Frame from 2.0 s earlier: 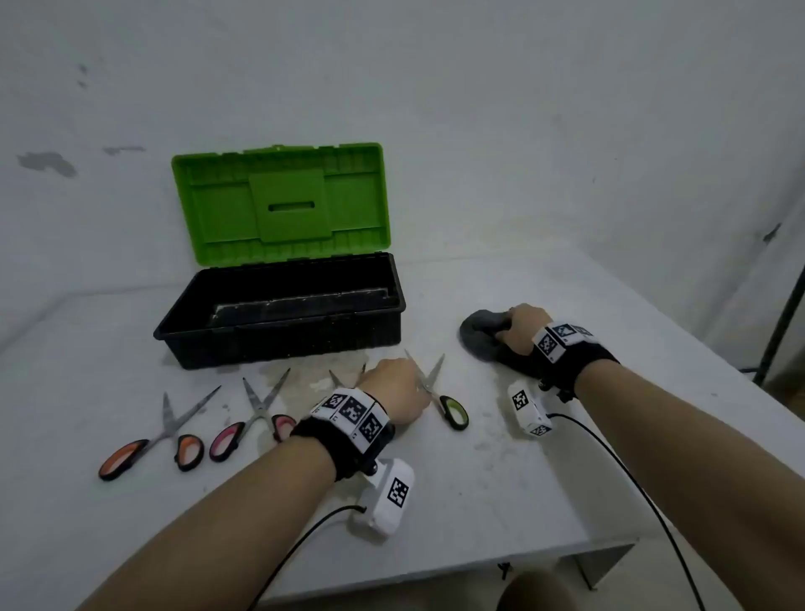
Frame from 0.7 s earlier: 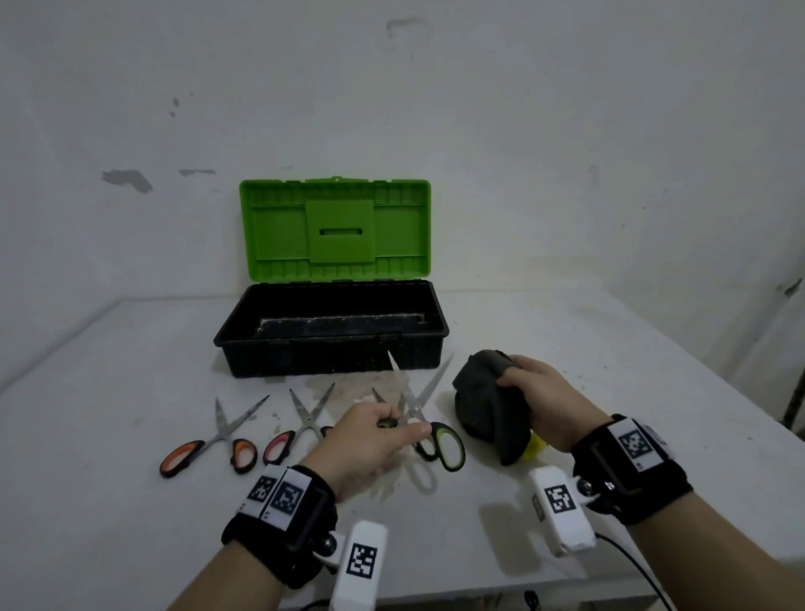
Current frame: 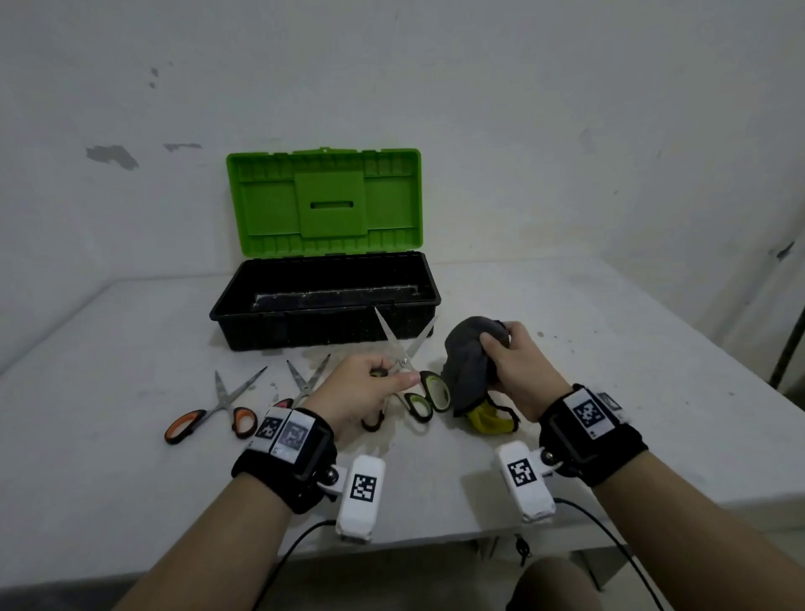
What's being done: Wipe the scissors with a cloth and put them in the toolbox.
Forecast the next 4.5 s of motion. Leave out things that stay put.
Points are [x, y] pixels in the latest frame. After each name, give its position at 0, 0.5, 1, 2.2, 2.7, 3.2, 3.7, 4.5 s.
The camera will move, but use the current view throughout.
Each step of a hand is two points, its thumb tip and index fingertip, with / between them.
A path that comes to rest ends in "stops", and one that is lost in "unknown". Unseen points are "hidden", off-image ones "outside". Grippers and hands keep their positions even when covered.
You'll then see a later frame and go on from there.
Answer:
green and black handled scissors: [407, 367] [419, 371] [426, 375] [422, 370] [431, 370] [429, 375] [420, 329] [416, 339]
grey and yellow cloth: [475, 374] [454, 384] [451, 384] [481, 363] [455, 389] [487, 355] [447, 345] [443, 350]
left hand: [420, 373]/[398, 384] [428, 377]/[409, 387] [439, 387]/[415, 392] [427, 370]/[417, 391] [434, 370]/[423, 386] [434, 376]/[423, 395] [422, 332]/[417, 349] [419, 339]/[416, 354]
right hand: [484, 332]/[482, 331] [451, 356]/[440, 358] [438, 355]/[429, 364] [496, 315]/[482, 327] [437, 354]/[433, 361] [498, 306]/[489, 316] [440, 309]/[433, 318] [436, 312]/[432, 320]

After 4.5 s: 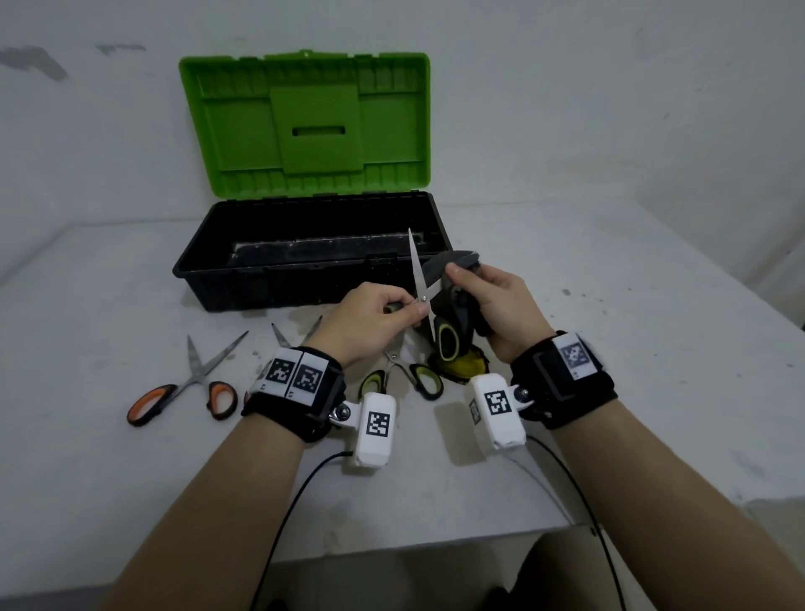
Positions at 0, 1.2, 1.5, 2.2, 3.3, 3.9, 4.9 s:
green and black handled scissors: [424, 302] [431, 309] [437, 285] [401, 305] [410, 306] [417, 319] [429, 312]
grey and yellow cloth: [457, 315] [466, 310] [475, 312] [499, 325] [491, 326] [488, 339] [468, 351]
left hand: [428, 302]/[424, 320] [437, 313]/[432, 332] [400, 278]/[396, 278] [387, 275]/[400, 318] [389, 275]/[404, 310] [404, 286]/[417, 318] [422, 286]/[434, 320]
right hand: [449, 269]/[443, 279] [458, 274]/[453, 286] [490, 269]/[479, 269] [524, 279]/[504, 289] [508, 271]/[500, 287] [498, 274]/[490, 267] [450, 308]/[464, 323]

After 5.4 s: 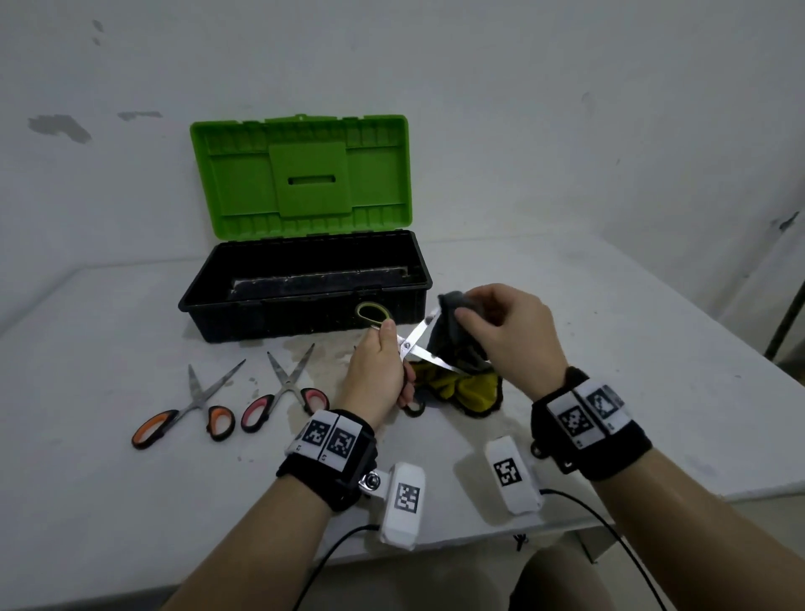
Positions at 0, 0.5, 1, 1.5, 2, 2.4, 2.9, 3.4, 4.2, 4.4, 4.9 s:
grey and yellow cloth: [462, 359] [442, 376] [459, 362] [444, 373] [463, 355] [442, 375] [466, 356] [443, 383] stops
left hand: [389, 317]/[404, 349] [403, 314]/[416, 344] [393, 319]/[406, 350] [403, 312]/[416, 343] [393, 318]/[409, 349] [402, 314]/[417, 343] [394, 324]/[415, 359] [394, 312]/[438, 354] [400, 315]/[418, 328] [401, 314]/[417, 320] [398, 317]/[411, 332]
right hand: [461, 309]/[465, 300] [425, 339]/[421, 333] [459, 305]/[461, 304] [429, 335]/[428, 330] [481, 292]/[482, 294] [429, 342]/[430, 337] [477, 293]/[478, 295] [427, 346]/[419, 341] [427, 368]/[420, 372] [435, 349]/[430, 347] [437, 361]/[432, 356]

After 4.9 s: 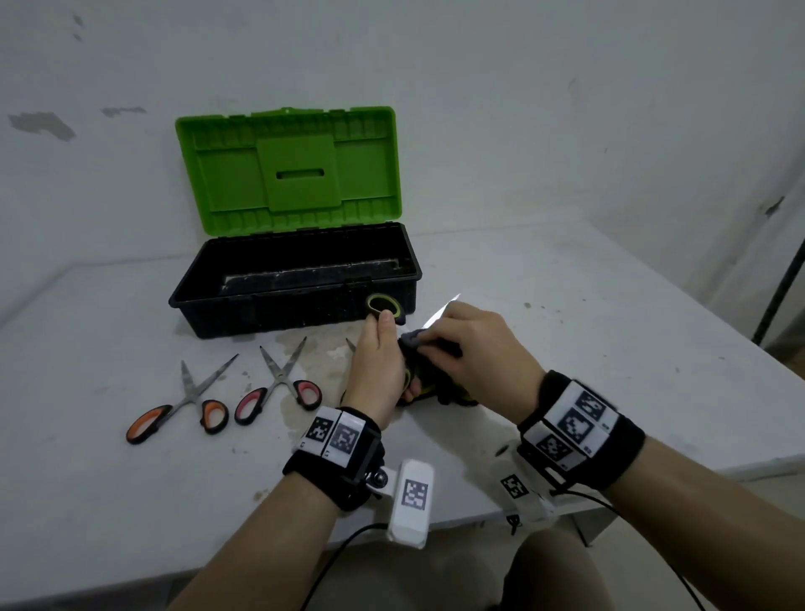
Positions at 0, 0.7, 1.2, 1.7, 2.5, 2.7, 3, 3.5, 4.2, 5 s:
green and black handled scissors: [406, 336] [412, 339] [397, 342] [390, 339] [370, 313] [365, 312] [392, 339] [407, 345] [424, 340] [421, 335]
grey and yellow cloth: [434, 374] [443, 373] [458, 367] [450, 365] [446, 366] [444, 367] [447, 367] [462, 358] [450, 367] [468, 349]
left hand: [387, 307]/[400, 321] [389, 309]/[406, 324] [380, 318]/[392, 343] [405, 355]/[395, 345] [363, 324]/[385, 333] [378, 329]/[387, 341] [394, 352]/[404, 358] [405, 347]/[402, 365] [424, 358]/[425, 366] [414, 334]/[414, 356]
right hand: [426, 349]/[421, 344] [434, 358]/[428, 353] [486, 331]/[484, 329] [481, 327]/[479, 326] [482, 325]/[480, 326] [478, 326]/[476, 327] [472, 332]/[470, 332] [487, 311]/[483, 327] [435, 337]/[431, 343] [485, 293]/[474, 302]

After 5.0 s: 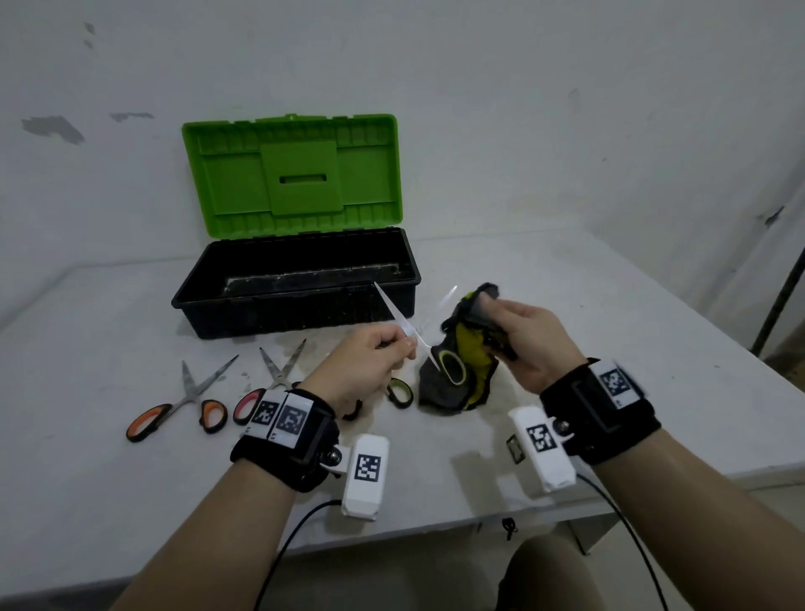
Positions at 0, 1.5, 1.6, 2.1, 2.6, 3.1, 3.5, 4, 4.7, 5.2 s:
green and black handled scissors: [418, 339] [426, 336] [428, 336] [421, 339] [429, 336] [433, 329] [396, 325] [390, 323] [412, 336] [425, 345]
grey and yellow cloth: [464, 353] [451, 363] [453, 363] [465, 356] [453, 367] [467, 355] [450, 359] [453, 367] [445, 365] [462, 352]
left hand: [411, 338]/[411, 360] [427, 342]/[426, 361] [431, 342]/[428, 361] [414, 338]/[413, 359] [431, 351]/[428, 365] [421, 322]/[415, 326] [375, 282]/[386, 307] [361, 284]/[371, 304] [400, 301]/[403, 315] [413, 302]/[416, 320]
right hand: [481, 298]/[471, 307] [438, 328]/[438, 334] [442, 325]/[440, 332] [477, 313]/[470, 317] [437, 335]/[440, 343] [478, 309]/[475, 313] [458, 323]/[456, 327] [462, 339]/[453, 337] [430, 333]/[428, 341] [480, 300]/[471, 306]

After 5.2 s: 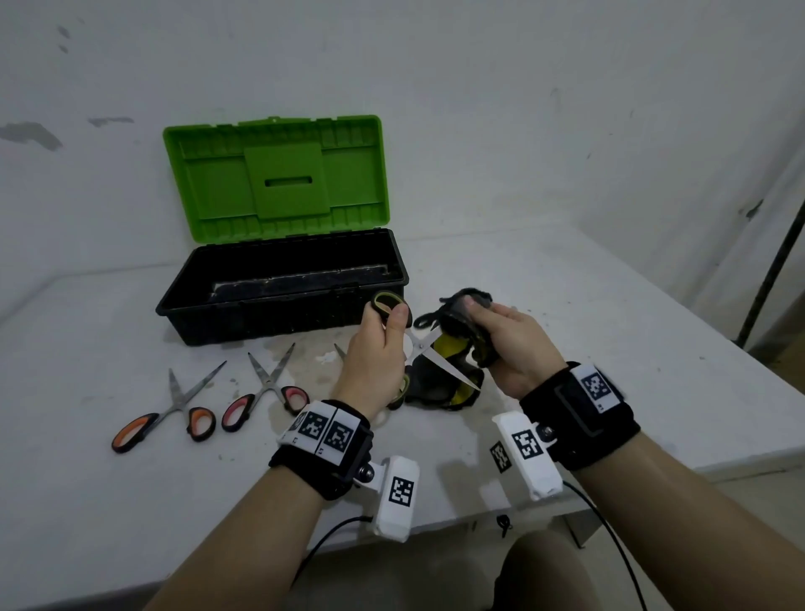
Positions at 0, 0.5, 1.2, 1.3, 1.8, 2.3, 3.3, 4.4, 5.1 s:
grey and yellow cloth: [450, 352] [444, 360] [459, 351] [451, 358] [462, 349] [453, 360] [448, 377] [438, 376] [439, 378]
left hand: [400, 303]/[403, 320] [393, 292]/[399, 312] [382, 297]/[390, 316] [390, 294]/[396, 314] [401, 303]/[410, 321] [386, 304]/[398, 322] [390, 310]/[406, 327] [384, 301]/[400, 323] [388, 303]/[404, 328]
right hand: [466, 299]/[458, 305] [435, 322]/[430, 330] [460, 307]/[455, 316] [444, 319]/[438, 327] [473, 295]/[468, 301] [442, 326]/[435, 318] [427, 363]/[418, 365] [422, 364]/[404, 362] [429, 362]/[418, 357]

